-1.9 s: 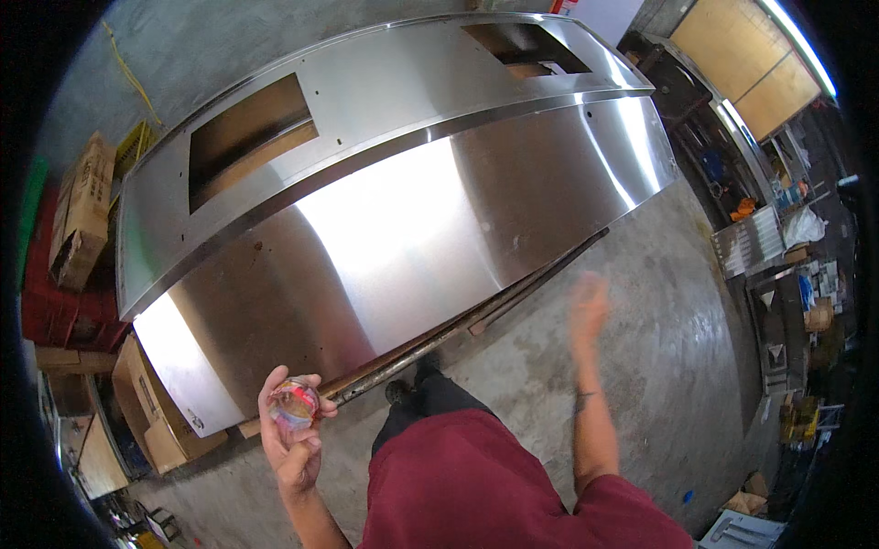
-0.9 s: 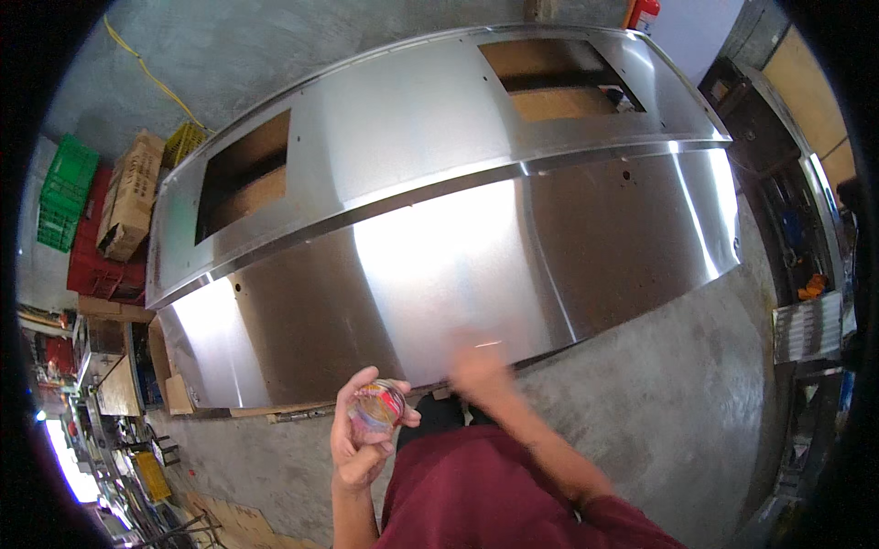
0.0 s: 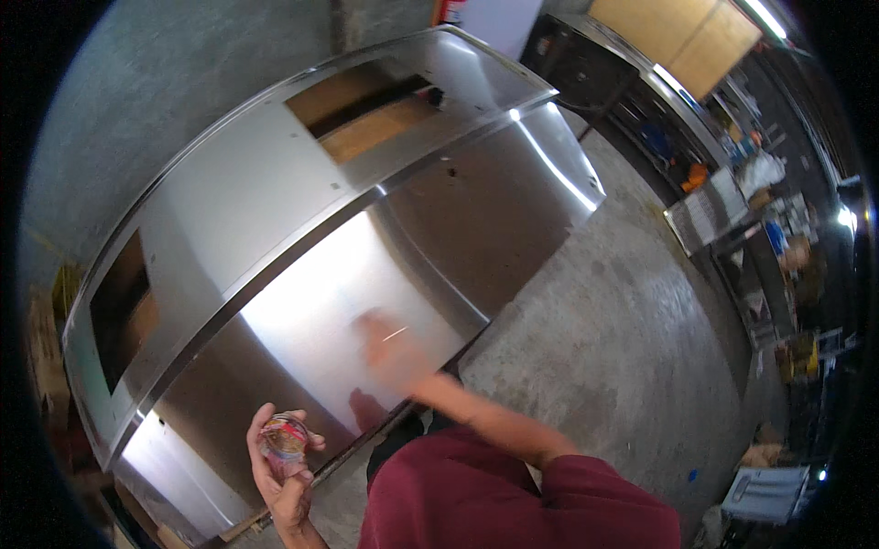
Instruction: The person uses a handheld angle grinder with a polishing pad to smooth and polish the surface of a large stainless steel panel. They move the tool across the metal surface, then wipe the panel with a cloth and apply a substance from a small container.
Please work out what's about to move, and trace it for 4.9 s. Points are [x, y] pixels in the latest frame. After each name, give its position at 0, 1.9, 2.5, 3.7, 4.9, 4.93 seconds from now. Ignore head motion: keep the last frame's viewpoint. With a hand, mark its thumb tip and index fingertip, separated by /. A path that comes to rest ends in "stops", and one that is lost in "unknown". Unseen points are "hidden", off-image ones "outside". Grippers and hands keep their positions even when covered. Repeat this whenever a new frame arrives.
small clear jar with red label: [284, 441] [532, 223] [568, 157] [586, 113] [507, 535] outside
left hand: [309, 474]/[262, 406] [559, 239]/[508, 195] [588, 164]/[545, 146] [604, 119]/[565, 108] [522, 518]/[487, 547] [503, 533]/outside
right hand: [367, 352]/[359, 334] [615, 194]/[617, 198] [578, 225]/[581, 231] [522, 126]/[507, 126] [433, 381]/[431, 377] [420, 392]/[417, 388]

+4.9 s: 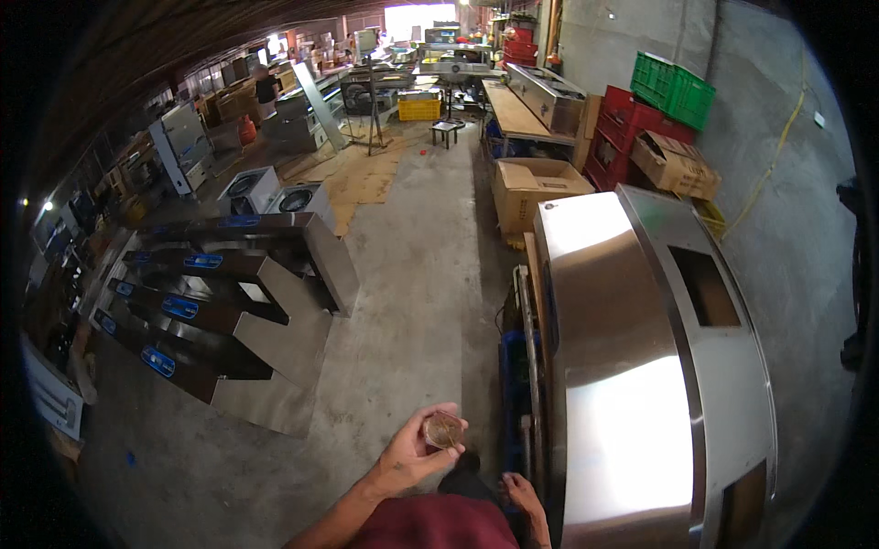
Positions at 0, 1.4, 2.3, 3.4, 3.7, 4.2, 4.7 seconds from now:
small clear jar with red label: [441, 431] [487, 148] [549, 159] [569, 157] [582, 159] [588, 160] [588, 163]
thin yellow applicator stick: hidden [493, 143] [551, 155] [567, 152] [582, 154] [583, 158] [593, 157]
left hand: [456, 450]/[452, 406] [491, 152]/[490, 144] [543, 159]/[558, 158] [562, 156]/[578, 159] [575, 157]/[591, 162] [580, 157]/[596, 163] [581, 162]/[597, 166]
right hand: [504, 477]/[502, 477] [496, 151]/[497, 141] [549, 156]/[554, 154] [565, 152]/[569, 151] [579, 154]/[581, 151] [581, 156]/[581, 156] [592, 153]/[592, 154]

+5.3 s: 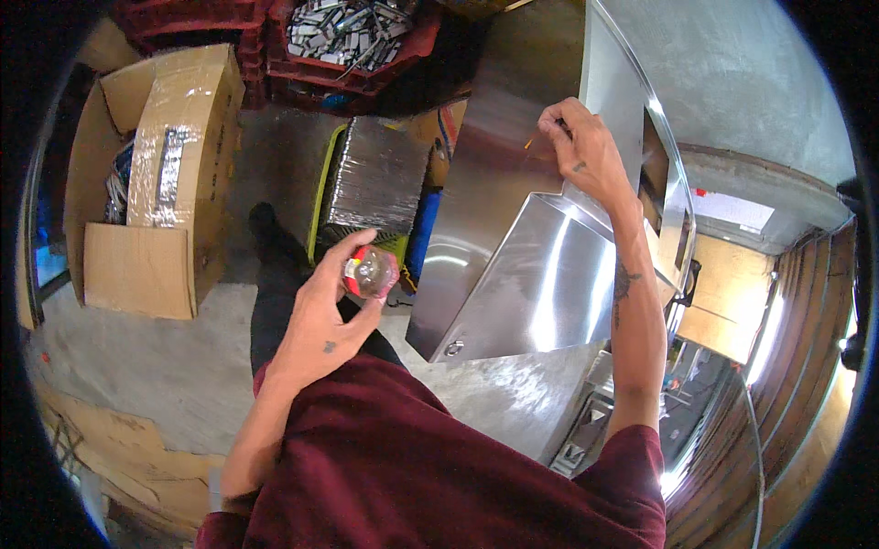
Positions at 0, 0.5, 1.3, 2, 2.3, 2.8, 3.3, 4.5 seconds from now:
small clear jar with red label: [369, 272] [332, 268] [336, 277] [333, 281] [333, 282] [335, 281] [339, 285] [622, 109]
thin yellow applicator stick: [536, 136] [536, 144] [534, 146] [536, 144] [535, 144] [534, 144] [573, 130] [532, 233]
left hand: [375, 298]/[366, 233] [346, 293]/[327, 231] [344, 301]/[326, 239] [345, 304]/[325, 243] [345, 306]/[325, 244] [346, 306]/[327, 244] [351, 309]/[333, 246] [623, 136]/[627, 103]
right hand: [550, 123]/[548, 121] [551, 129]/[548, 128] [546, 128]/[545, 126] [546, 128]/[546, 125] [546, 128]/[547, 126] [544, 128]/[545, 125] [595, 119]/[589, 119] [534, 253]/[527, 251]

